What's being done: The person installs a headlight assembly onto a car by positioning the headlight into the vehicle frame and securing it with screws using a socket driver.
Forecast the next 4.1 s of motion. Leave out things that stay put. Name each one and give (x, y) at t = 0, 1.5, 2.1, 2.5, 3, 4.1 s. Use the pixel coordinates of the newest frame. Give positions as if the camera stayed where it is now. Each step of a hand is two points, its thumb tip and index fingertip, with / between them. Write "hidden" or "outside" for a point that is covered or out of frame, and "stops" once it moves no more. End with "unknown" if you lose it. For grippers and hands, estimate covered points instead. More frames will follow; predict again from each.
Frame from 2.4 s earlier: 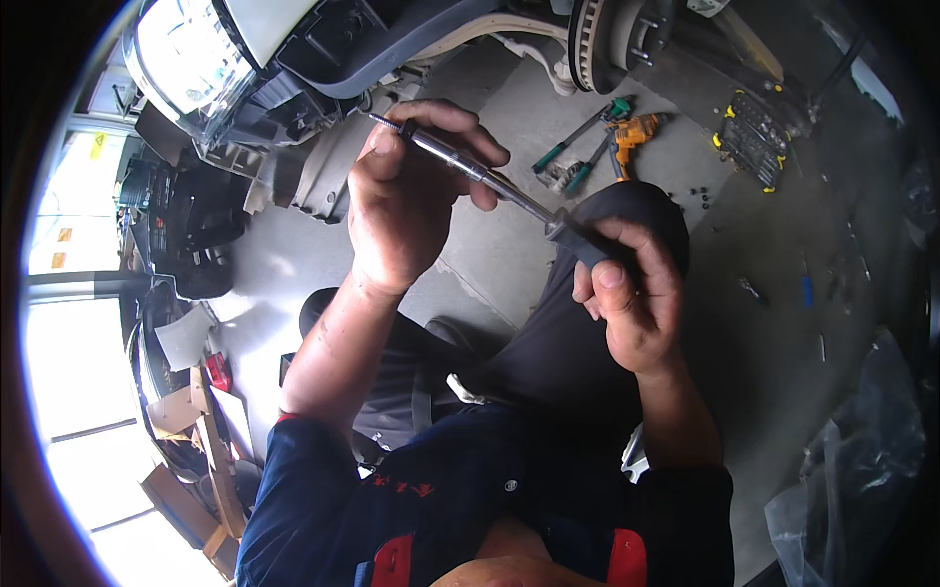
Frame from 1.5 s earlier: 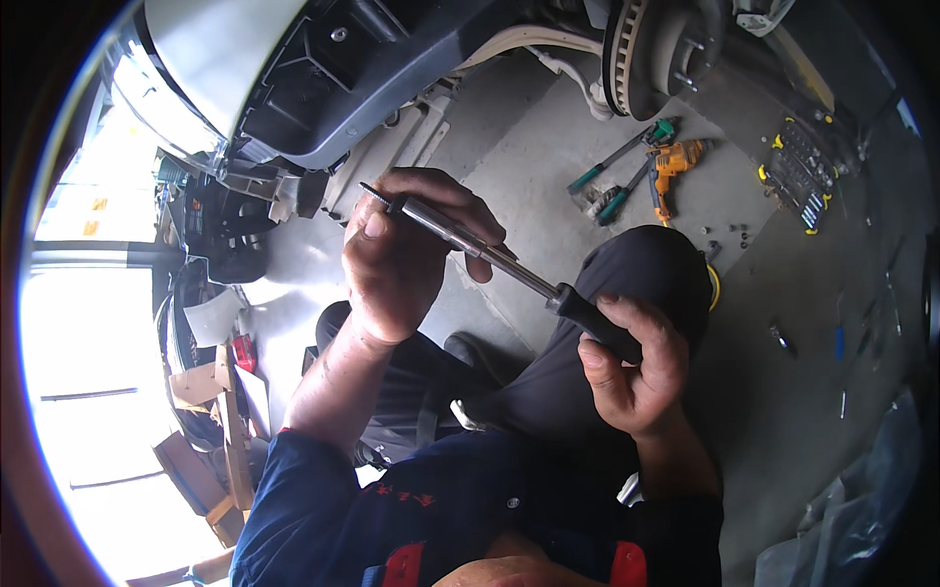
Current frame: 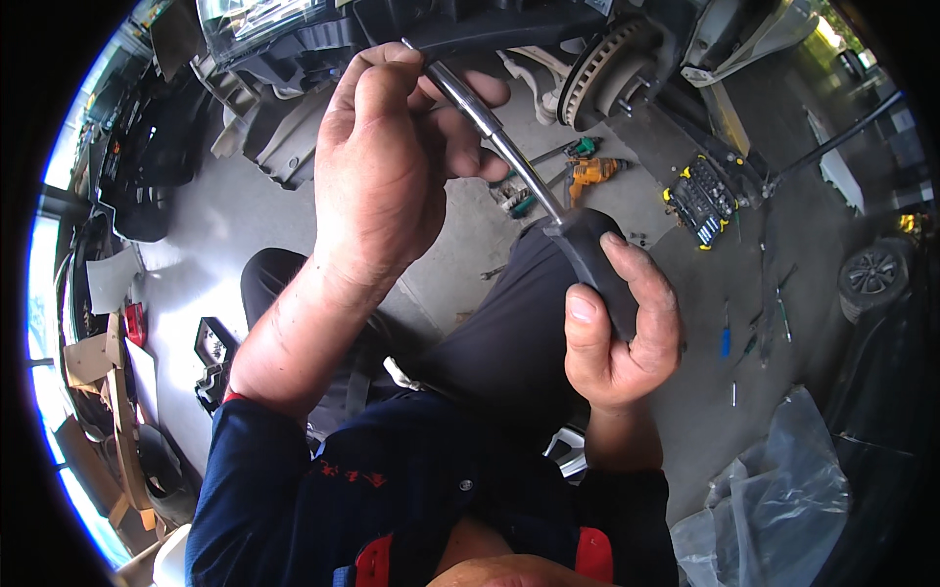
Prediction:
socket driver with black handle: (538, 188) (507, 69) (460, 43) (487, 45) (538, 68) (647, 91)
small dark screw: (411, 47) (412, 6) (385, 9) (384, 15) (422, 12) hidden
left hand: (392, 55)/(447, 54) (419, 55)/(410, 24) (402, 66)/(421, 33) (402, 89)/(424, 29) (444, 121)/(439, 28) (448, 166)/(434, 31)
right hand: (567, 290)/(618, 241) (547, 131)/(575, 83) (510, 102)/(524, 45) (526, 102)/(546, 41) (583, 150)/(591, 64) (659, 187)/(710, 133)

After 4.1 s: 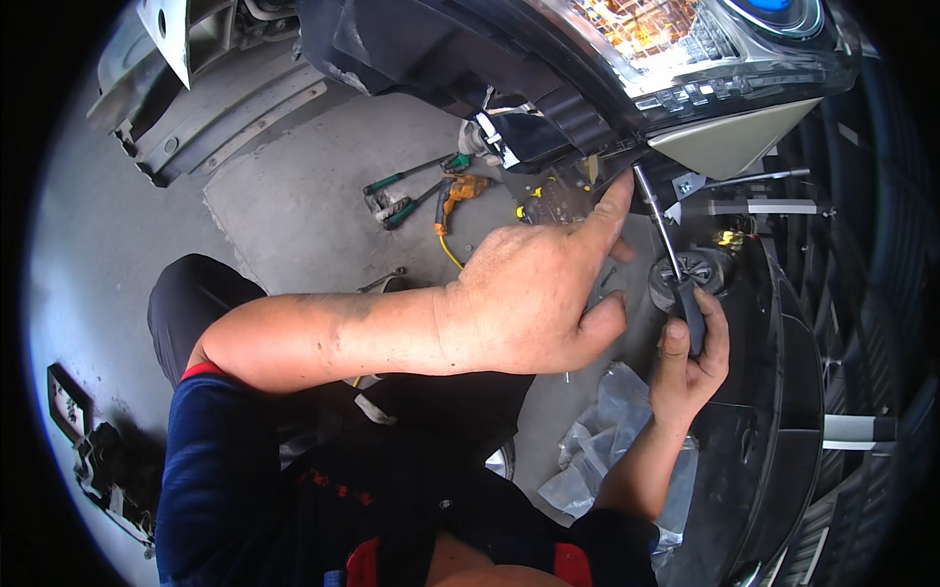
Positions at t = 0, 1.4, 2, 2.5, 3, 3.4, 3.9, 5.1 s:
socket driver with black handle: (673, 258) (648, 243) (656, 257) (670, 271) (659, 254) (665, 259) (654, 241) (663, 234)
left hand: (595, 302)/(610, 168) (470, 27)/(547, 31) (445, 27)/(520, 25) (456, 25)/(513, 26) (455, 38)/(521, 42) (469, 42)/(545, 47) (478, 48)/(536, 41) (471, 54)/(542, 44)
right hand: (672, 321)/(696, 296) (664, 290)/(645, 277) (653, 295)/(661, 286) (666, 304)/(673, 293) (665, 297)/(671, 276) (679, 314)/(665, 294) (690, 298)/(674, 263) (706, 293)/(692, 264)

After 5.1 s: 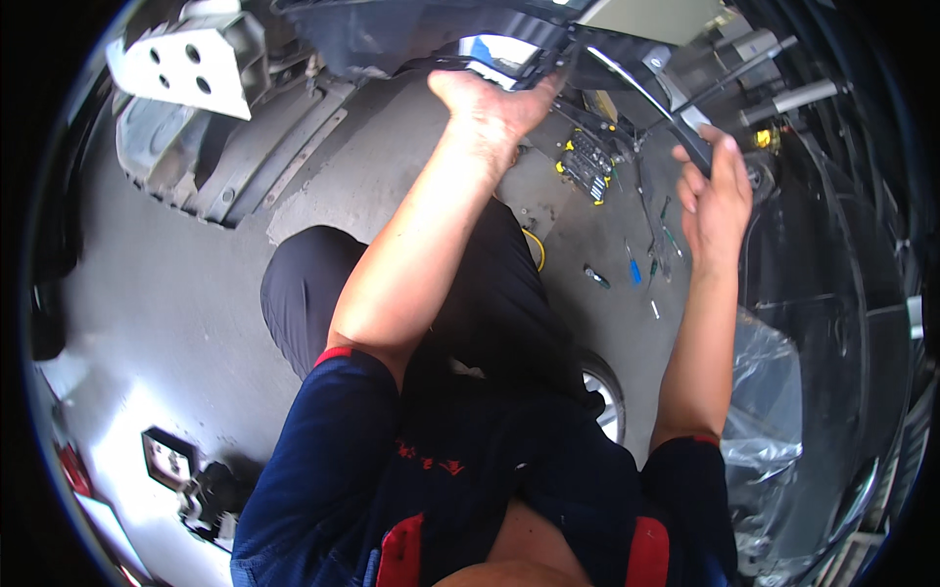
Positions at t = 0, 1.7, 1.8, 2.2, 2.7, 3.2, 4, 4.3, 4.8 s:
right hand: (718, 141)/(699, 125) (728, 126)/(704, 116) (736, 128)/(713, 113) (716, 128)/(694, 113) (708, 133)/(683, 129) (703, 126)/(680, 115) (686, 118)/(655, 113) (670, 134)/(678, 99) (669, 132)/(671, 94)

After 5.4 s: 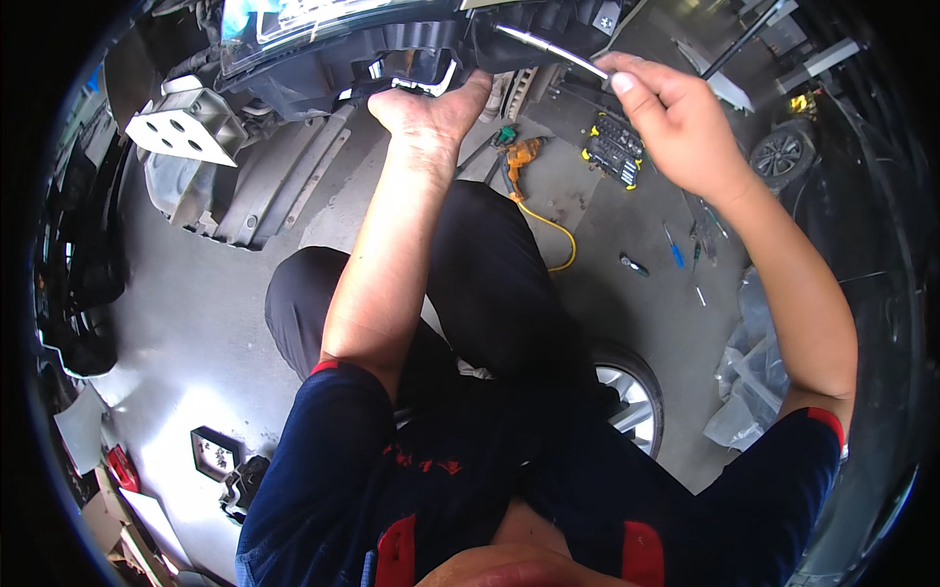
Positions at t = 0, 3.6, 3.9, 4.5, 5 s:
socket driver with black handle: (596, 70) (573, 64) (578, 66) stops
right hand: (620, 72)/(603, 47) (580, 73)/(587, 81) (579, 65)/(589, 98) (597, 82)/(599, 65) (593, 73)/(591, 94)

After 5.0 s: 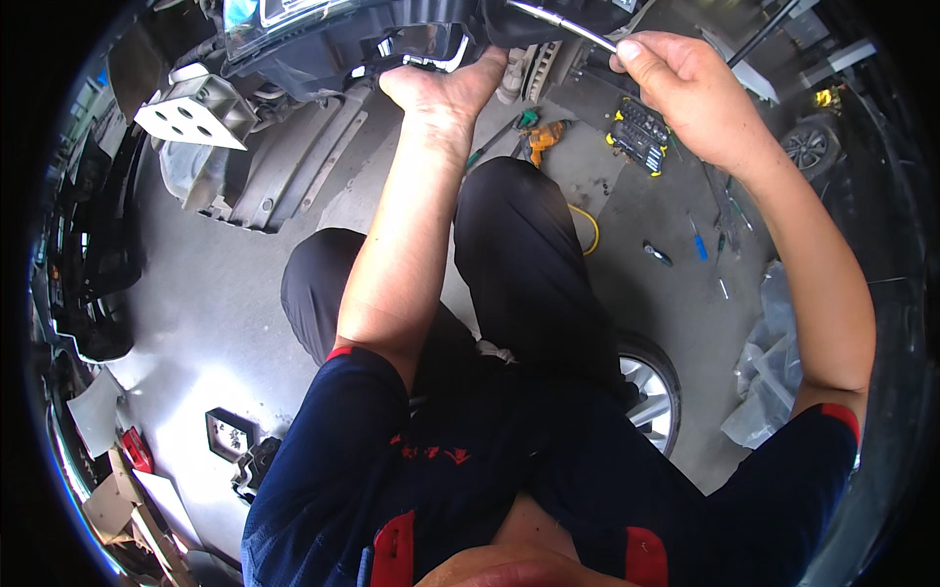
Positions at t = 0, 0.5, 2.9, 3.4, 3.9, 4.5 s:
socket driver with black handle: (609, 45) (637, 64) (576, 246) (619, 219) (646, 6) outside
right hand: (621, 50)/(619, 73) (633, 42)/(629, 82) (564, 250)/(561, 251) (601, 216)/(601, 221) outside outside

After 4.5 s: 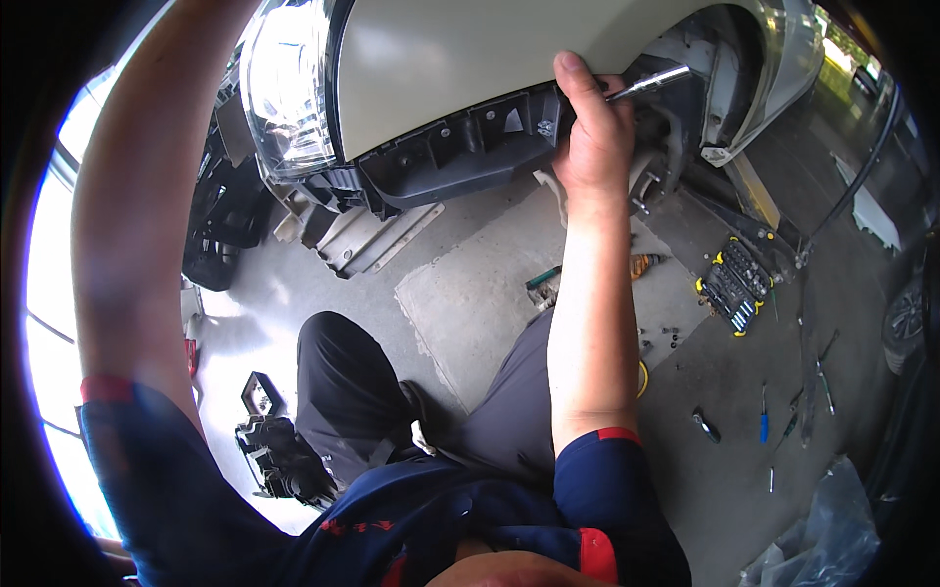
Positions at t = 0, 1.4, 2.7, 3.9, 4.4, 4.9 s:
socket driver with black handle: (611, 98) (594, 374) (713, 326) hidden hidden outside
bolt with washer: hidden hidden hidden outside outside (261, 1)
left hand: outside (544, 293)/(541, 275) (496, 68)/(506, 74) outside outside (260, 8)/(249, 8)
right hand: (572, 57)/(562, 43) (582, 371)/(594, 370) (701, 315)/(706, 298) outside unknown

